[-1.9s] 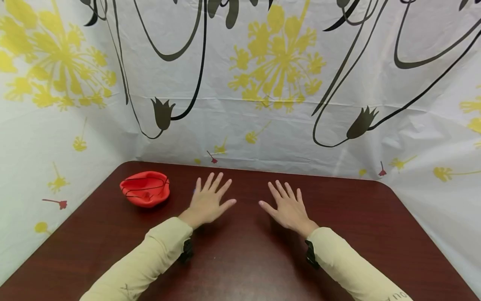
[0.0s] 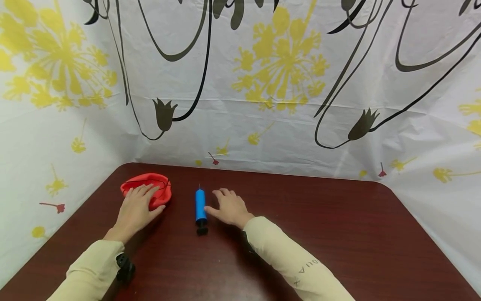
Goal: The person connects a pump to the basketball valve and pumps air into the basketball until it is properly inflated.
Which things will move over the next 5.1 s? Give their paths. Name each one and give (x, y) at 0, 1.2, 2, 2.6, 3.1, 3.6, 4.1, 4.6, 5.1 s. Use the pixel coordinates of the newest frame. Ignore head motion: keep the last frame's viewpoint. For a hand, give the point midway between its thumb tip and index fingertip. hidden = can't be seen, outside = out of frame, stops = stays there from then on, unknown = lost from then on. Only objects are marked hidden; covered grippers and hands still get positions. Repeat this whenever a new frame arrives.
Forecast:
red deflated basketball: (147, 189) (146, 190) (145, 190) (144, 189) (148, 188) (177, 191) (199, 196) (203, 195) (204, 203)
blue hand pump with black handle: (201, 208) (200, 209) (208, 209) (219, 208) (228, 209) (245, 212) (257, 217) (263, 223) (263, 224)
left hand: (165, 197) (162, 206) (162, 208) (161, 203) (165, 201) (193, 205) (213, 212) (216, 211) (212, 208)
right hand: (214, 200) (203, 200) (210, 202) (221, 201) (230, 201) (246, 204) (256, 212) (260, 217) (260, 218)

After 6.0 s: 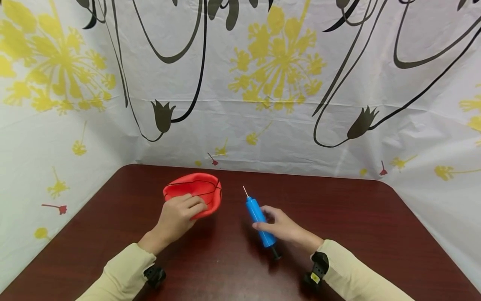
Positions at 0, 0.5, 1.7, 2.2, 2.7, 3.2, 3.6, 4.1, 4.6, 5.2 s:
red deflated basketball: (193, 195) (201, 201) (200, 204) (200, 206) (202, 205) (198, 191) (205, 194) (201, 193) (203, 193) (201, 199)

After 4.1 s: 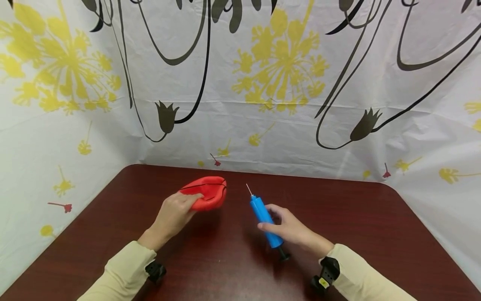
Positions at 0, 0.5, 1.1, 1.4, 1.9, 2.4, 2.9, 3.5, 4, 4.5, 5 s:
red deflated basketball: (204, 193) (205, 193) (204, 199) (207, 200) (211, 203) (211, 198) (216, 200) (220, 201) (223, 207) (217, 207) (216, 209)
blue hand pump with black handle: (268, 225) (267, 224) (264, 224) (262, 225) (262, 227) (260, 237) (259, 239) (259, 238) (259, 241) (261, 238) (261, 237)
left hand: (206, 203) (208, 202) (209, 207) (212, 207) (218, 209) (220, 207) (224, 209) (226, 207) (217, 213) (216, 214) (222, 221)
right hand: (264, 217) (263, 219) (259, 220) (257, 222) (256, 224) (252, 235) (250, 240) (251, 243) (252, 247) (252, 239) (253, 236)

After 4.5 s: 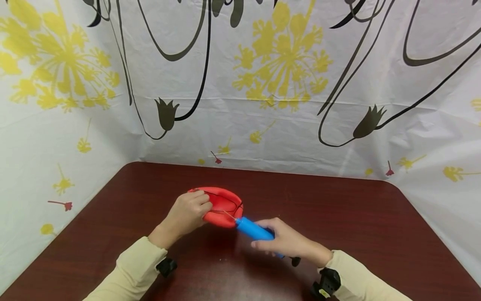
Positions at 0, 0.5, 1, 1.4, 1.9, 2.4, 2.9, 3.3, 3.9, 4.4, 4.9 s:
red deflated basketball: (218, 207) (216, 209) (217, 214) (214, 212) (215, 195) (215, 194) (218, 196) (220, 198) (224, 200) (221, 203) (218, 209)
blue hand pump with black handle: (262, 237) (262, 236) (265, 230) (268, 228) (269, 228) (269, 236) (270, 233) (271, 234) (271, 233) (274, 231) (272, 229)
left hand: (216, 213) (223, 221) (222, 215) (223, 217) (226, 216) (224, 210) (224, 210) (225, 213) (226, 213) (226, 210) (226, 218)
right hand: (254, 238) (255, 235) (258, 228) (260, 225) (261, 226) (259, 236) (260, 235) (262, 237) (264, 238) (271, 240) (269, 239)

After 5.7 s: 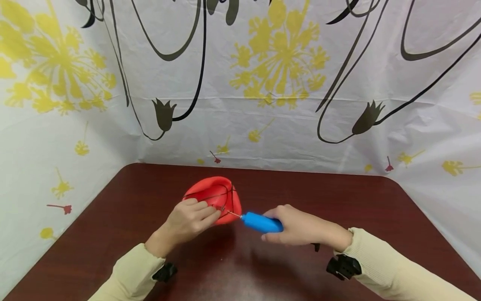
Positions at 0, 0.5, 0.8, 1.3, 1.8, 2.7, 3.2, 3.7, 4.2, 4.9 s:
red deflated basketball: (213, 200) (215, 200) (217, 202) (220, 205) (221, 207) (215, 203) (216, 201) (219, 199) (217, 195) (222, 195)
blue hand pump with black handle: (272, 226) (276, 231) (274, 231) (273, 230) (272, 232) (267, 232) (264, 235) stops
left hand: (224, 215) (222, 215) (223, 216) (227, 218) (233, 223) (233, 220) (233, 218) (232, 214) (232, 209) (228, 208)
right hand: (265, 234) (270, 241) (270, 241) (275, 239) (268, 243) (256, 238) (256, 236) (254, 234) stops

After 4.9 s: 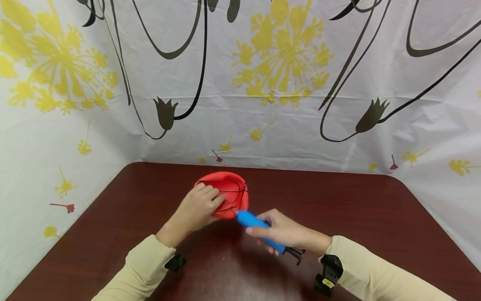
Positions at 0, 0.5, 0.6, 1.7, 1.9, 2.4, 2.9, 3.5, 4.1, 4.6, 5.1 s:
red deflated basketball: (223, 195) (222, 195) (222, 195) (222, 194) (226, 197) (226, 198) (219, 196) (220, 199) (226, 214) (210, 197) (210, 201)
blue hand pump with black handle: (264, 232) (266, 234) (268, 234) (269, 225) (268, 226) (268, 227) (263, 217) (258, 217) (256, 208) (250, 207) (249, 211)
left hand: (229, 207) (228, 203) (228, 204) (233, 207) (238, 211) (239, 212) (232, 208) (229, 209) (248, 209) (262, 210) (260, 209)
right hand: (254, 233) (256, 233) (256, 232) (257, 228) (259, 232) (257, 229) (270, 221) (272, 229) (269, 221) (262, 220) (264, 218)

